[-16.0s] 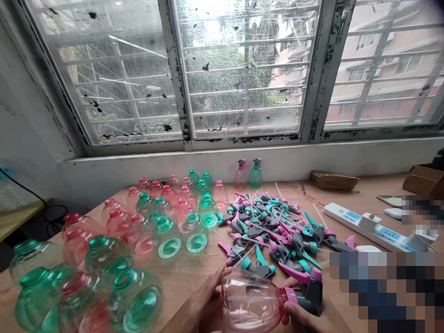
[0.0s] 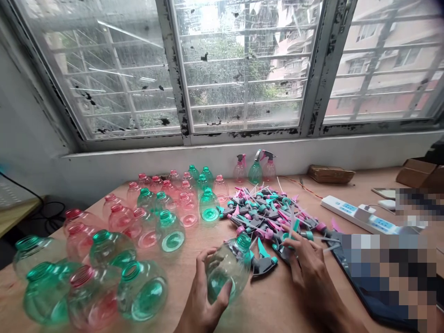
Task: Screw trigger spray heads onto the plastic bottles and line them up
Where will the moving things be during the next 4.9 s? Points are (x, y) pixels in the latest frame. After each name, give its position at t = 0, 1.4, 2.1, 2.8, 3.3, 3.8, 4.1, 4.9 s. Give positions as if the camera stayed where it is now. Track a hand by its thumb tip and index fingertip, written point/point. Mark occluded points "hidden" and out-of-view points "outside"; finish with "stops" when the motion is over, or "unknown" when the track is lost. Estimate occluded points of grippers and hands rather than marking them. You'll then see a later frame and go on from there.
green plastic bottle: (228, 271) (206, 274) (235, 283) (240, 287) (236, 284) (236, 287) (236, 288) (239, 288)
teal and grey trigger spray head: (294, 239) (307, 297) (289, 286) (290, 289) (289, 289) (289, 289) (289, 293) (291, 288)
left hand: (227, 276)/(216, 251) (185, 267)/(183, 241) (219, 274)/(221, 251) (236, 317)/(218, 253) (229, 317)/(214, 249) (226, 317)/(213, 252) (220, 309)/(224, 257) (208, 270)/(215, 251)
right hand: (290, 251)/(282, 249) (315, 311)/(290, 321) (276, 291)/(269, 277) (272, 287)/(268, 278) (271, 297)/(268, 282) (270, 297)/(267, 284) (273, 297)/(269, 285) (276, 294)/(270, 282)

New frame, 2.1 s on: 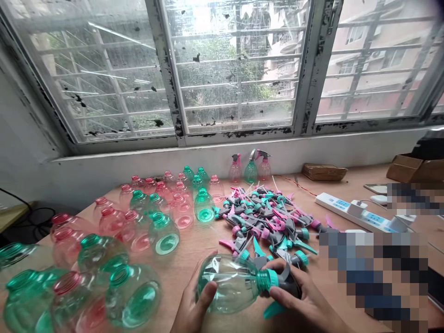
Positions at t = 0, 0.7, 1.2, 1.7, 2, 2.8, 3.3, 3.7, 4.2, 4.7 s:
left hand: (212, 276)/(216, 252) (230, 320)/(213, 254) (223, 320)/(209, 251) (219, 320)/(208, 253) (213, 312)/(218, 259) (202, 272)/(211, 253) (213, 305)/(213, 254) (221, 325)/(215, 256) (212, 308)/(215, 258) (217, 326)/(211, 256)

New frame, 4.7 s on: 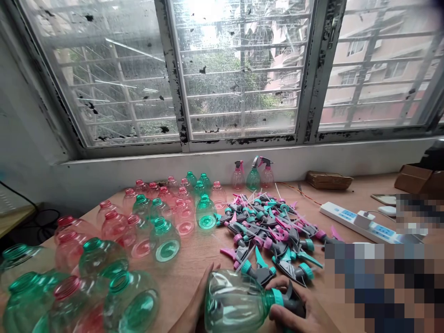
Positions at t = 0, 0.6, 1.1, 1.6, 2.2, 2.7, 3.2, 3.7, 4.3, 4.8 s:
left hand: outside/(212, 265) (202, 289)/(217, 262) outside/(216, 269) (206, 284)/(219, 264) (215, 331)/(213, 265) (206, 304)/(212, 260) (209, 292)/(218, 261) (202, 272)/(215, 258) (202, 288)/(214, 262) (208, 308)/(211, 265)

